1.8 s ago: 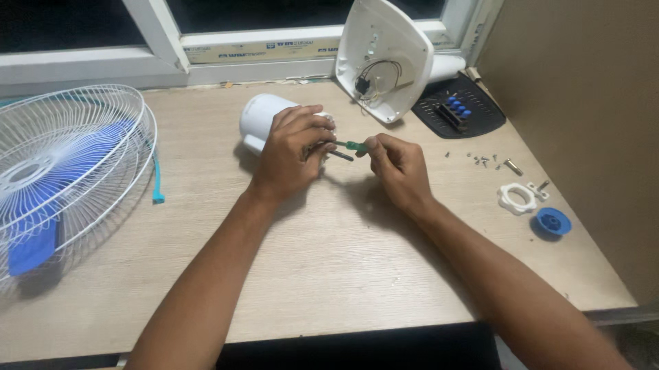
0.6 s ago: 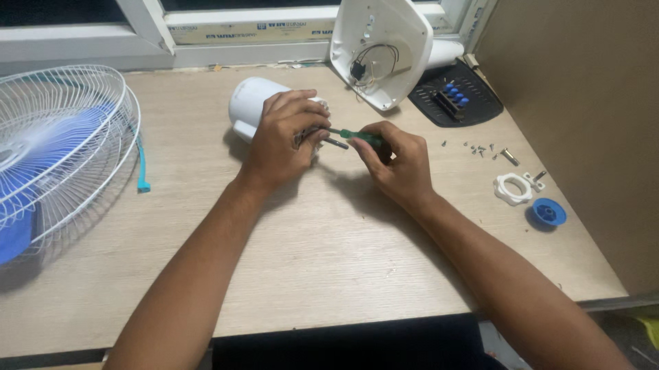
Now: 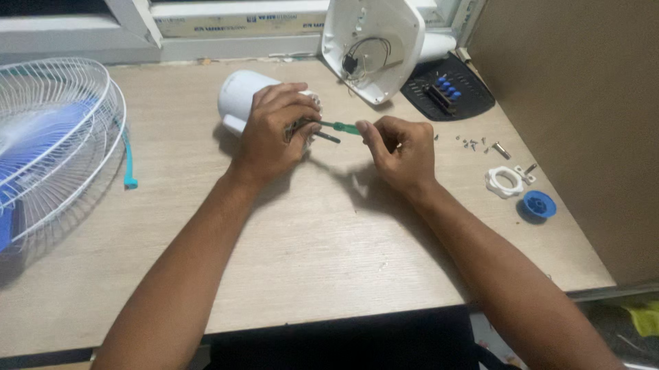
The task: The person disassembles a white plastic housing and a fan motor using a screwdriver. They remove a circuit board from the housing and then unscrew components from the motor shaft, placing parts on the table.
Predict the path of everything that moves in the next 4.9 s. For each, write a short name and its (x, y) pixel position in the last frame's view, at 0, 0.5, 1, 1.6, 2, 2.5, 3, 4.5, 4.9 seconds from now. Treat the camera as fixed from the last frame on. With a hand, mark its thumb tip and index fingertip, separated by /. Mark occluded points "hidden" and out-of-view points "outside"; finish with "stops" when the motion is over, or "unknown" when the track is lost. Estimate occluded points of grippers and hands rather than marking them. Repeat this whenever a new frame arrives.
white fan motor: (266, 110) (269, 115) (269, 114) (270, 115) (270, 115) (271, 115) (271, 115) (273, 117) (274, 124)
green screwdriver: (344, 127) (345, 128) (345, 126) (343, 126) (345, 125) (346, 123) (346, 127) (365, 112) (355, 124)
left hand: (320, 129)/(321, 122) (319, 128)/(321, 119) (318, 129)/(321, 124) (322, 136)/(323, 120) (320, 131)/(322, 122) (319, 131)/(321, 120) (320, 132)/(322, 121) (298, 103)/(304, 96) (275, 97)/(281, 93)
right hand: (360, 126)/(363, 139) (355, 133)/(362, 123) (366, 124)/(365, 143) (361, 131)/(358, 129) (364, 128)/(364, 124) (364, 133)/(362, 117) (367, 126)/(364, 125) (389, 108)/(383, 106) (375, 114)/(370, 117)

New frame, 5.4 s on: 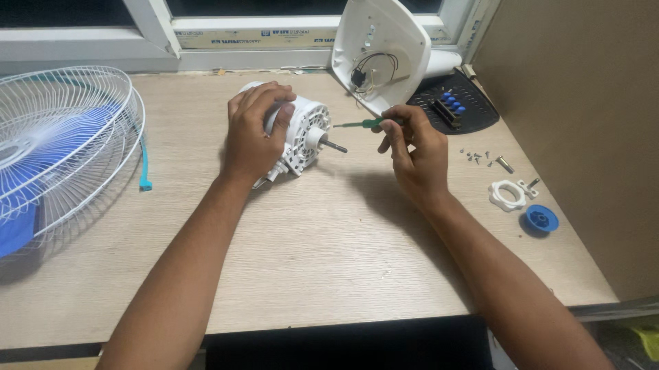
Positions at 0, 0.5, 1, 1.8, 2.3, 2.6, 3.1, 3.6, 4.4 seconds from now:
green screwdriver: (369, 123) (371, 126) (362, 136) (357, 140) (355, 146) (356, 141) (346, 145) (353, 145) (376, 120)
left hand: (293, 107)/(293, 100) (315, 108)/(289, 105) (316, 105)/(285, 104) (313, 106)/(288, 104) (313, 105)/(287, 102) (313, 105)/(287, 103) (313, 105)/(288, 105) (312, 106)/(288, 106) (327, 122)/(289, 107)
right hand: (386, 122)/(387, 115) (372, 131)/(384, 121) (361, 141)/(371, 131) (355, 145)/(364, 141) (352, 151)/(361, 148) (352, 144)/(362, 140) (344, 156)/(351, 147) (340, 152)/(357, 147) (377, 124)/(387, 123)

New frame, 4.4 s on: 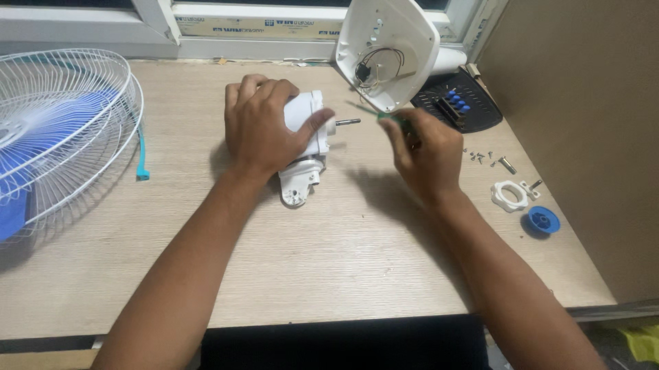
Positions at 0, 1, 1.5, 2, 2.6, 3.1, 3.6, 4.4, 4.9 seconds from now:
white fan motor: (288, 128) (295, 126) (298, 122) (299, 123) stops
green screwdriver: (382, 116) (370, 135) (358, 143) (357, 142) (357, 139) (355, 131) (359, 122) (362, 135) (356, 138)
left hand: (332, 116)/(293, 100) (302, 135)/(318, 107) (313, 131)/(317, 107) (312, 133)/(316, 108) (310, 135)/(316, 106) (305, 140)/(315, 106) (308, 140)/(319, 107) (299, 138)/(315, 115) (295, 138)/(313, 115)
right hand: (383, 121)/(393, 120) (375, 132)/(377, 137) (357, 145)/(364, 142) (354, 146)/(362, 141) (353, 147)/(361, 136) (359, 139)/(356, 131) (371, 116)/(364, 125) (369, 127)/(367, 128) (353, 146)/(355, 134)

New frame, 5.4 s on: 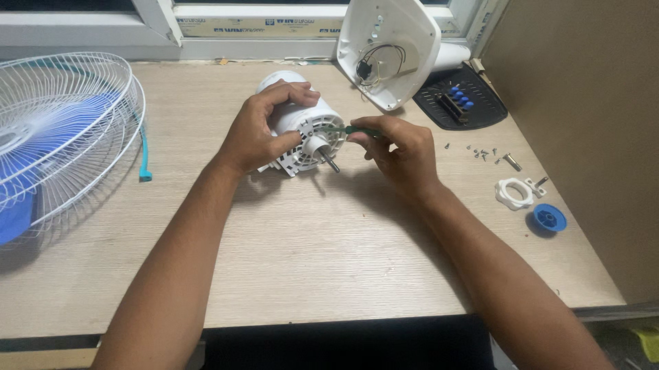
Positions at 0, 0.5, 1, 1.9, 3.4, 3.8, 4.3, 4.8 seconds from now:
green screwdriver: (352, 129) (354, 129) (353, 129) (350, 125) (351, 137) (353, 139) (360, 141) (366, 141)
left hand: (296, 136)/(311, 111) (296, 136)/(313, 108) (297, 135)/(313, 110) (309, 141)/(314, 107) (312, 138)/(314, 108) (312, 139)/(314, 108) (312, 139)/(318, 102) (327, 139)/(326, 133)
right hand: (350, 138)/(354, 125) (360, 125)/(354, 130) (356, 132)/(353, 126) (348, 133)/(351, 120) (355, 137)/(357, 131) (343, 146)/(353, 127) (350, 139)/(359, 125) (357, 134)/(366, 128)

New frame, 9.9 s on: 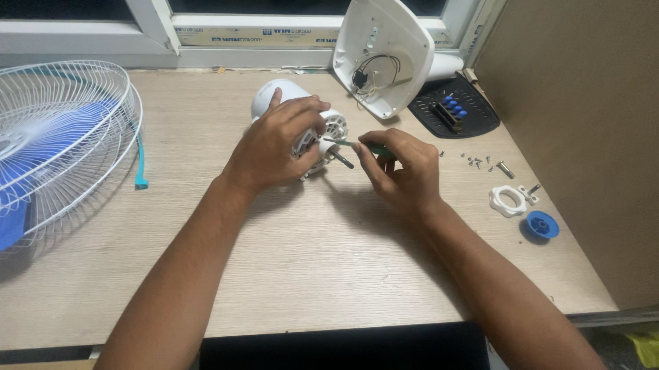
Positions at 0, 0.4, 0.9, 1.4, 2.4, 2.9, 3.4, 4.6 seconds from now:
green screwdriver: (364, 147) (357, 148) (365, 146) (366, 145) (377, 124) (398, 114) (390, 150) (464, 123)
left hand: (317, 141)/(321, 132) (312, 142)/(327, 112) (322, 142)/(322, 136) (318, 146)/(321, 133) (323, 146)/(323, 138) (327, 146)/(324, 140) (348, 142)/(347, 140) (319, 116)/(308, 98)
right hand: (357, 144)/(361, 141) (347, 153)/(354, 144) (355, 144)/(359, 142) (357, 144)/(361, 140) (371, 128)/(376, 116) (400, 121)/(394, 123) (354, 151)/(356, 140) (453, 131)/(450, 126)

